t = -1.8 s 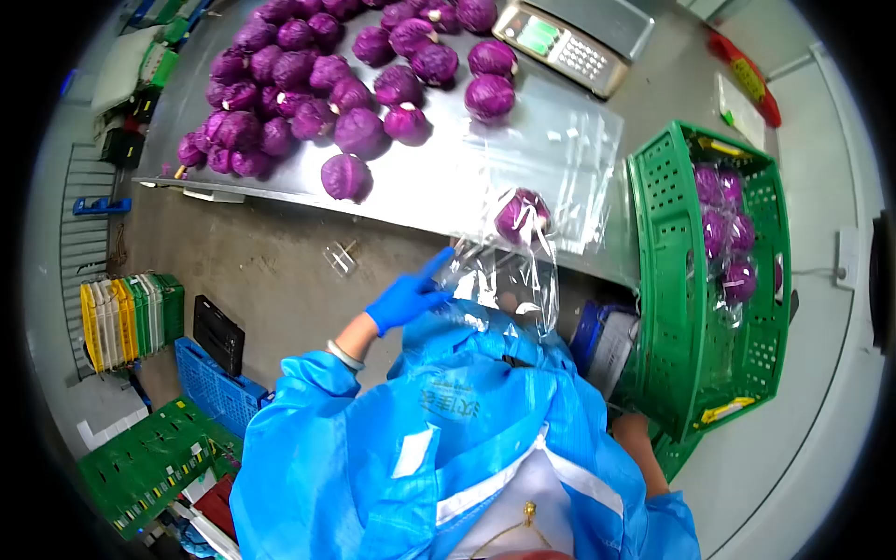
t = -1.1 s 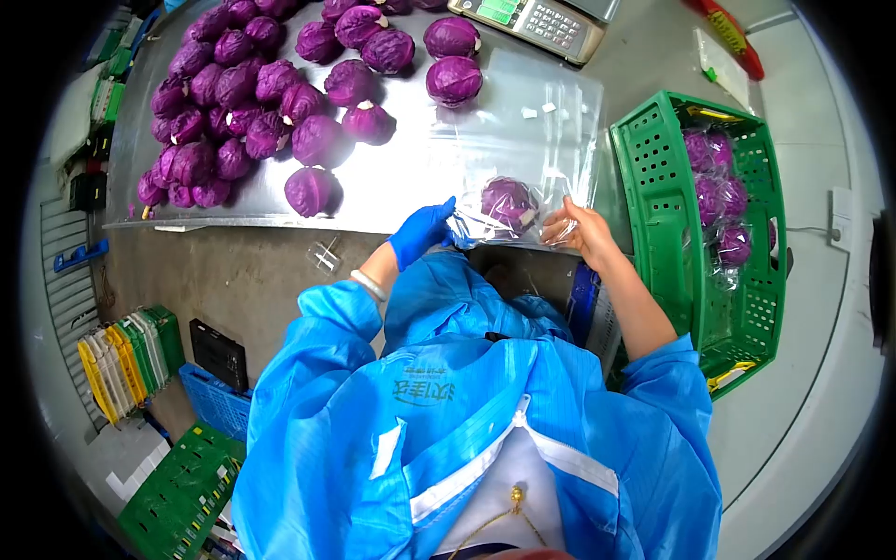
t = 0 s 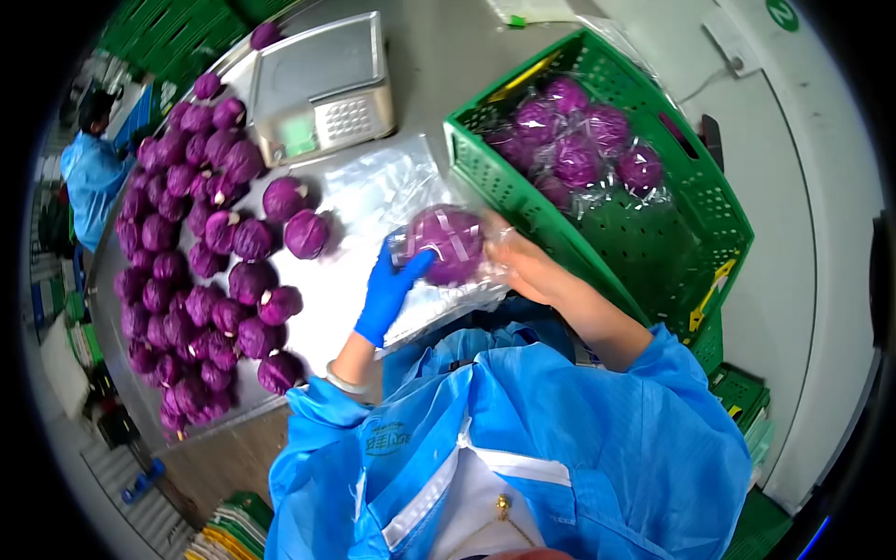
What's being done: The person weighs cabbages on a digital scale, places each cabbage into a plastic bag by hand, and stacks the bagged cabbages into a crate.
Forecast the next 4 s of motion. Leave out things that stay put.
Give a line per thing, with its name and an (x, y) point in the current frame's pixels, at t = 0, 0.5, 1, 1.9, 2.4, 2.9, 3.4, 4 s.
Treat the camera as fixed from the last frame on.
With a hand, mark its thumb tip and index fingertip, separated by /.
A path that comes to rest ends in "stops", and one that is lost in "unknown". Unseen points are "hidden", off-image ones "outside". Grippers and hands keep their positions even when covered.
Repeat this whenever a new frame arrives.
red cabbage in a clear bag: (445, 244) (621, 204) (601, 220) stops
red cabbage with a white stem: (242, 161) (242, 161) (242, 161) (242, 161) (250, 115) (293, 76) (293, 76) (354, 144)
clear plastic bag: (385, 203) (385, 203) (404, 267) (345, 267) (344, 262) (341, 244) (370, 245) (362, 246)
left hand: (430, 252)/(415, 235) (406, 275)/(406, 268) (388, 299)/(387, 293) (339, 304)/(341, 276) (328, 290)/(334, 271) (325, 261)/(333, 234) (386, 264)/(391, 254) (369, 268)/(378, 235)
right hand: (486, 232)/(470, 213) (639, 209)/(630, 199) (392, 334)/(400, 310) (243, 200)/(220, 175) (233, 145)/(229, 102) (278, 239)/(269, 232) (311, 174)/(299, 172) (309, 118)/(298, 129)

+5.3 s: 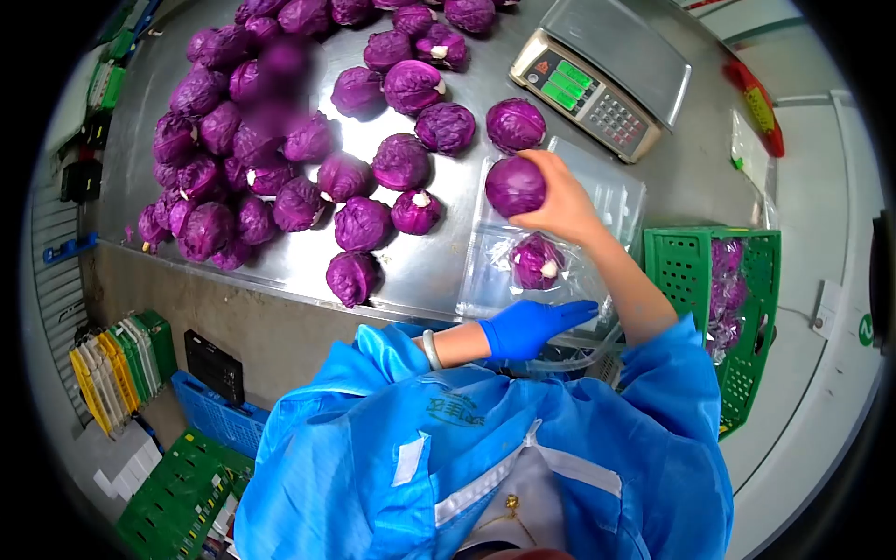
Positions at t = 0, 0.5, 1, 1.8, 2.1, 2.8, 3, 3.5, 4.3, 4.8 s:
red cabbage with a white stem: (535, 262) (535, 262) (535, 262) (535, 262) (535, 262) (535, 262) (556, 283) (554, 275) (777, 379) (706, 353)
red cabbage: (515, 186) (564, 300) (565, 322) (565, 322) (565, 322) (565, 322) (561, 321) (554, 317) (722, 388) (684, 373)
clear plastic bag: (536, 283) (579, 292) (651, 319) (576, 345) (576, 348) (580, 351) (572, 320) (561, 303) (766, 383) (703, 361)
left hand: (538, 337)/(590, 309) (530, 309)/(595, 276) (574, 290)/(624, 291) (507, 361)/(497, 329) (494, 352)/(494, 317) (514, 348)/(514, 340) (521, 292)/(516, 309) (512, 278)/(502, 287) (720, 373)/(719, 345) (584, 282)/(583, 276)
right hand: (517, 223)/(521, 155) (584, 303)/(588, 283) (629, 306)/(635, 312) (513, 387)/(520, 375) (561, 405)/(565, 396) (589, 361)/(579, 355) (592, 314)/(580, 326) (544, 336)/(560, 305) (766, 396)/(766, 364) (707, 360)/(703, 344)

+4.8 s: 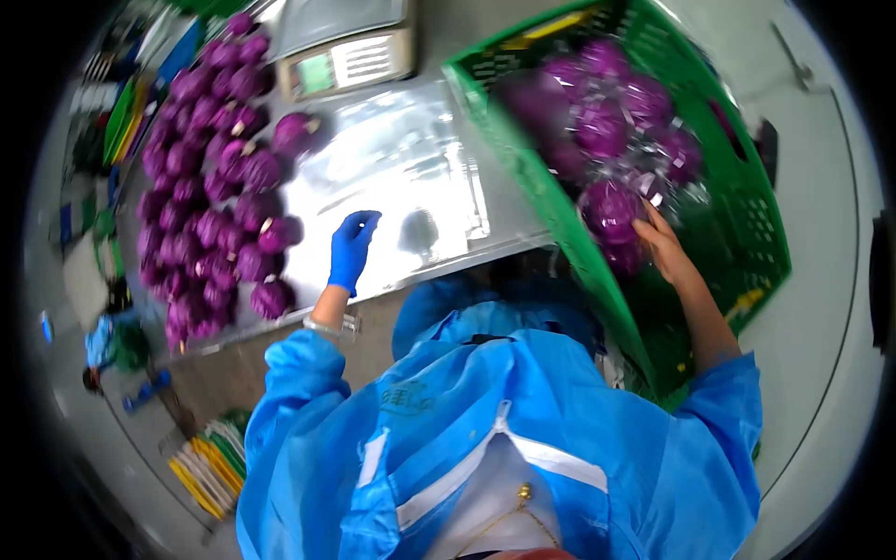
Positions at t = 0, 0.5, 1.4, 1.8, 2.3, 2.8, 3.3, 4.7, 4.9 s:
red cabbage with a white stem: (610, 210) (524, 227) hidden hidden hidden hidden hidden hidden hidden
clear plastic bag: (616, 224) (531, 240) hidden hidden hidden hidden hidden hidden hidden
red cabbage: (262, 169) (262, 169) (271, 204) (358, 258) (339, 240) stops
red cabbage: (256, 210) (256, 210) (256, 210) (256, 210) (256, 210) (237, 222) (300, 270) (350, 289) (350, 289)
clear plastic bag: (392, 182) (380, 232) (345, 247) (306, 259) (278, 273) (269, 269) (261, 256) (349, 286) (356, 289)
left hand: (374, 222)/(376, 216) (363, 243)/(365, 240) (335, 265)/(338, 245) (310, 286)/(290, 242) (291, 304)/(260, 261) (277, 298)/(252, 253) (269, 299)/(260, 254) (343, 333)/(338, 312) (342, 328)/(325, 307)
right hand: (635, 219)/(636, 201) (377, 299)/(355, 287) (227, 208)/(241, 197) (309, 268)/(334, 237) (275, 260)/(280, 246) (207, 226)/(216, 213) (277, 280)/(296, 244) (349, 360)/(346, 348) (372, 371)/(372, 359)

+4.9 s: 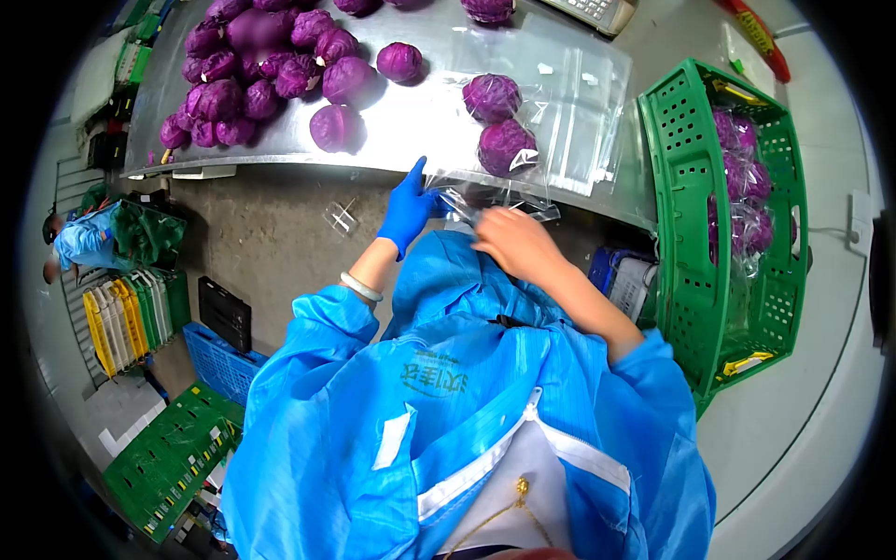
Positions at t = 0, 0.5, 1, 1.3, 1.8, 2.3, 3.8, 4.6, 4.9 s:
red cabbage: (491, 98) (491, 98) (485, 125) (484, 125) (509, 86) (806, 206) hidden hidden hidden
red cabbage: (507, 148) (507, 148) (505, 171) (505, 168) (532, 103) (775, 223) hidden hidden hidden
clear plastic bag: (500, 151) (488, 147) (497, 150) (496, 146) (521, 91) (791, 214) hidden hidden hidden
red cabbage: (336, 48) (336, 48) (336, 48) (336, 48) (336, 48) (336, 48) (336, 48) (516, 107) (543, 153)
clear plastic bag: hidden hidden hidden hidden hidden (748, 88) (456, 102) (466, 123) (450, 96)
left hand: (434, 189)/(423, 157) (434, 193)/(460, 164) (456, 152)/(459, 163) (457, 151)/(452, 153) (496, 74)/(515, 69) (788, 157)/(762, 157) (473, 119)/(480, 111) (508, 147)/(520, 134) (493, 143)/(514, 82)
right hand: (477, 250)/(483, 236) (538, 200)/(510, 177) (538, 154)/(540, 178) (537, 172)/(548, 150) (539, 112)/(560, 70) (814, 236)/(806, 217) (345, 44)/(360, 28) (513, 54)/(470, 80) (529, 110)/(534, 107)

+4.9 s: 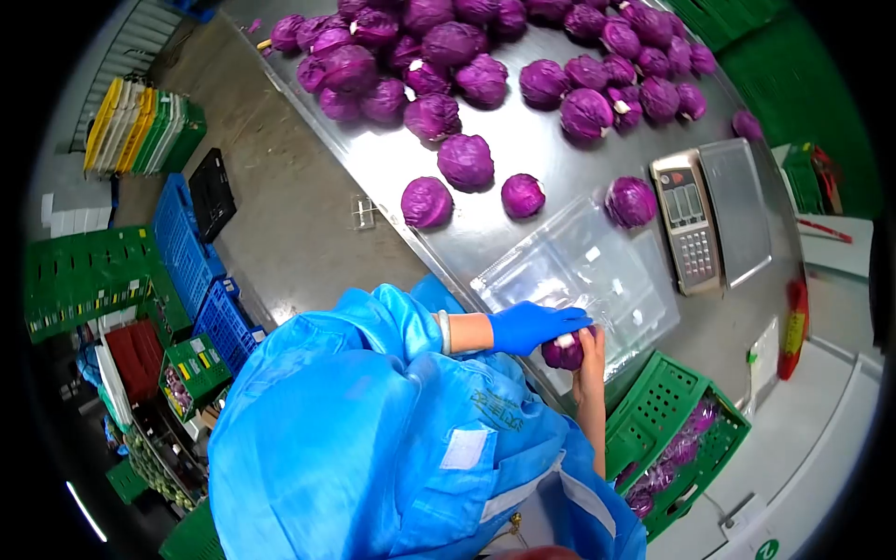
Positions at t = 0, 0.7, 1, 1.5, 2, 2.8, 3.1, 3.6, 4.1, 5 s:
red cabbage: (564, 347) (559, 315) (557, 302) (553, 281) (553, 281) (553, 281) (553, 281) (553, 281) (553, 281) (550, 292)
red cabbage: (427, 203) (427, 203) (413, 214) (553, 335) (552, 360) (545, 336) stops
clear plastic bag: (549, 301) (510, 291) (500, 293) (518, 312) (510, 321) (526, 346) (540, 335) (538, 338) (545, 343) (551, 335)
left hand: (542, 342)/(593, 322) (521, 325)/(549, 308) (509, 348)/(532, 337) (519, 348)/(543, 296) (507, 378)/(570, 361) (480, 337)/(492, 312) (482, 328)/(488, 298) (477, 331)/(484, 301) (470, 342)/(498, 326) (517, 295)/(509, 305)
right hand: (583, 330)/(587, 319) (472, 246)/(463, 204) (409, 222)/(397, 201) (575, 338)/(548, 309) (545, 376)/(573, 357) (535, 393)/(533, 402) (494, 377)/(510, 366) (479, 369)/(492, 364) (517, 454)/(514, 446) (577, 372)/(579, 370)

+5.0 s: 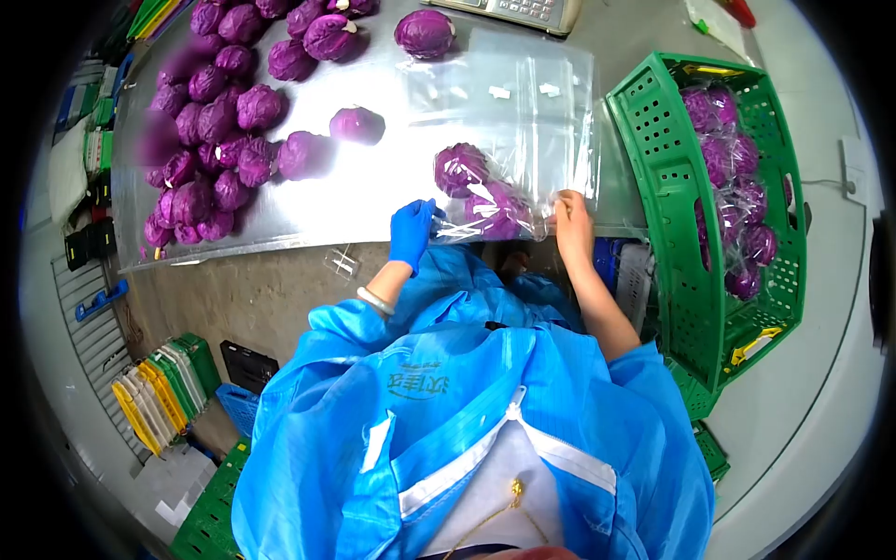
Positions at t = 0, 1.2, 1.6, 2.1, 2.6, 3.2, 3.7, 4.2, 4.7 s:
red cabbage: (461, 169) (810, 213) (740, 263) hidden hidden hidden hidden hidden hidden
red cabbage: (496, 211) (790, 243) (730, 291) hidden hidden hidden hidden hidden hidden
clear plastic bag: (484, 199) (821, 237) (737, 275) (752, 299) hidden hidden hidden hidden hidden
red cabbage: (220, 131) (220, 131) (220, 131) (220, 131) (220, 131) (204, 139) (300, 154) (414, 166) (344, 166)
clear plastic bag: hidden hidden (537, 133) (502, 166) (439, 165) (397, 184) (418, 136) (419, 153) (402, 150)
left hand: (431, 202)/(439, 215) (750, 233)/(749, 206) (484, 173)/(481, 169) (488, 180)/(485, 176) (409, 163)/(408, 164) (391, 168)/(396, 163) (399, 161)/(403, 135) (416, 187)/(423, 122) (351, 175)/(350, 112)
right hand: (557, 201)/(560, 197) (814, 263)/(814, 214) (746, 284)/(755, 266) (550, 243)/(538, 221) (445, 184)/(460, 186) (216, 149)/(185, 144) (323, 105)/(309, 147) (446, 155)/(477, 126) (421, 152)/(432, 155)

